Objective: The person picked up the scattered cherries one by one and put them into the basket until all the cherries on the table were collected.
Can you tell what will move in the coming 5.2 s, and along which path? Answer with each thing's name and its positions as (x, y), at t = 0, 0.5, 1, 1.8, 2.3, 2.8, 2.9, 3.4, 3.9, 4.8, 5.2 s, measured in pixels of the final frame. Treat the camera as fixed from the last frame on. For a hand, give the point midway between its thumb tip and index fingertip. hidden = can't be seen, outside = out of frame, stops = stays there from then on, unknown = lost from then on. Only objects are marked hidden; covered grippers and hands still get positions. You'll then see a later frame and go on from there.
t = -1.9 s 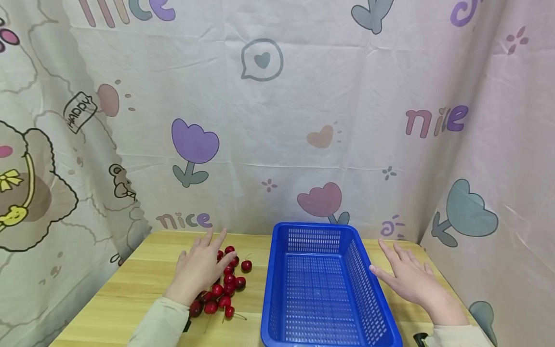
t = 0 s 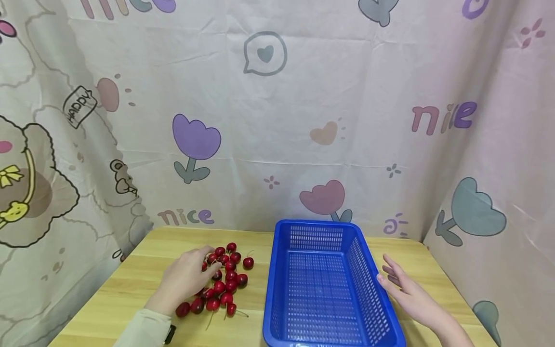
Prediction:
left hand: (211, 261) (203, 265) (196, 271) (191, 279) (191, 281) (187, 289) (186, 289) (180, 304) (180, 311) stops
right hand: (379, 268) (377, 272) (378, 272) (370, 275) (367, 274) unknown

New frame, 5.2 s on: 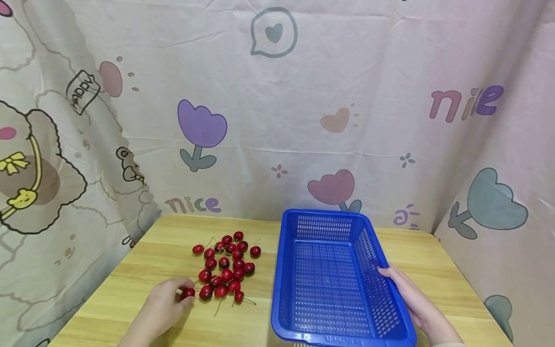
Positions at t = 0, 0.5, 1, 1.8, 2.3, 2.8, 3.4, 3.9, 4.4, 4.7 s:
single red cherry: (187, 292) (189, 282) (199, 270) (232, 249) (257, 244) (284, 250) (301, 264) (309, 283) (310, 299) (310, 299)
left hand: (187, 298) (187, 287) (197, 273) (230, 252) (256, 248) (283, 254) (302, 271) (312, 290) (315, 290) (309, 285)

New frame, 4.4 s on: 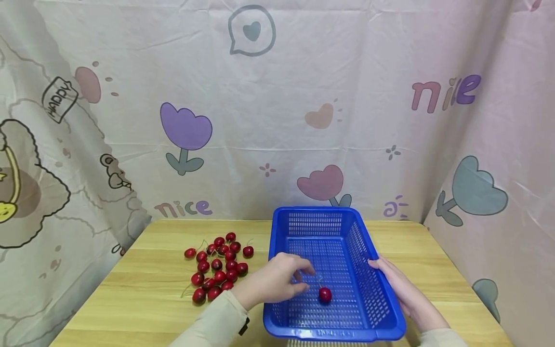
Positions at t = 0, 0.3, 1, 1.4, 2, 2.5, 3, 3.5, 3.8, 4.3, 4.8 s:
left hand: (307, 286) (301, 281) (278, 273) (270, 273) (226, 258) (197, 246) (186, 244) (183, 246) (184, 248) (185, 252) (186, 254)

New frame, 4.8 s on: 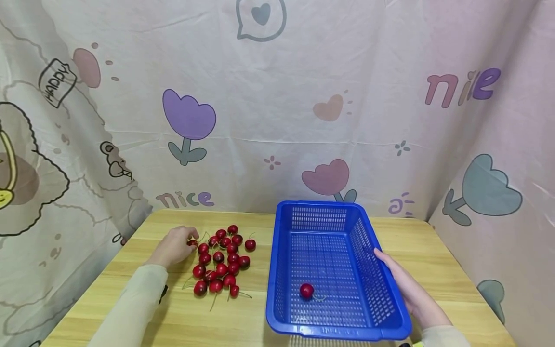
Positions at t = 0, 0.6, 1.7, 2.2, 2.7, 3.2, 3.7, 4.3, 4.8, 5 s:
pair of red cherries: (197, 246) (195, 246) (203, 235) (221, 228) (246, 227) (268, 239) (290, 259) (309, 287) (311, 302) (312, 310)
left hand: (187, 247) (185, 249) (192, 239) (210, 229) (237, 228) (260, 240) (282, 261) (302, 289) (306, 303) (307, 304)

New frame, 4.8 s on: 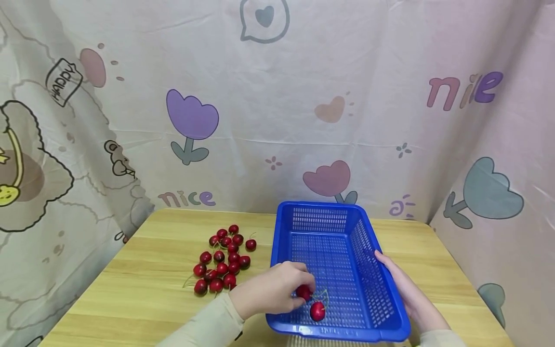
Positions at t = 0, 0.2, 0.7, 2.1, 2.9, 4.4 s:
pair of red cherries: (310, 302) (311, 310) stops
left hand: (305, 302) (306, 304) (307, 302) (249, 260) (208, 264) (197, 274)

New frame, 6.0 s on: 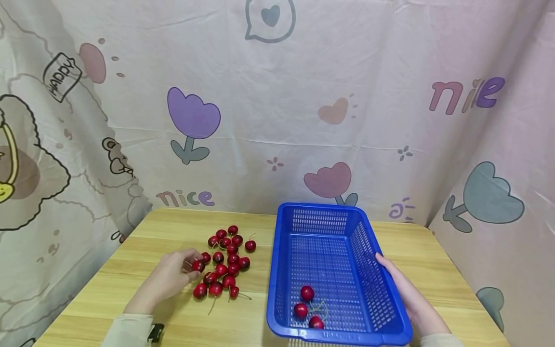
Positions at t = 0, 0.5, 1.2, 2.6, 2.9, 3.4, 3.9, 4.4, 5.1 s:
pair of red cherries: (199, 278) (198, 274) (206, 262) (264, 244) (277, 244) (298, 249) (305, 260) (304, 271) (304, 271)
left hand: (194, 273) (193, 266) (201, 252) (262, 233) (276, 233) (298, 239) (307, 253) (308, 259) (302, 255)

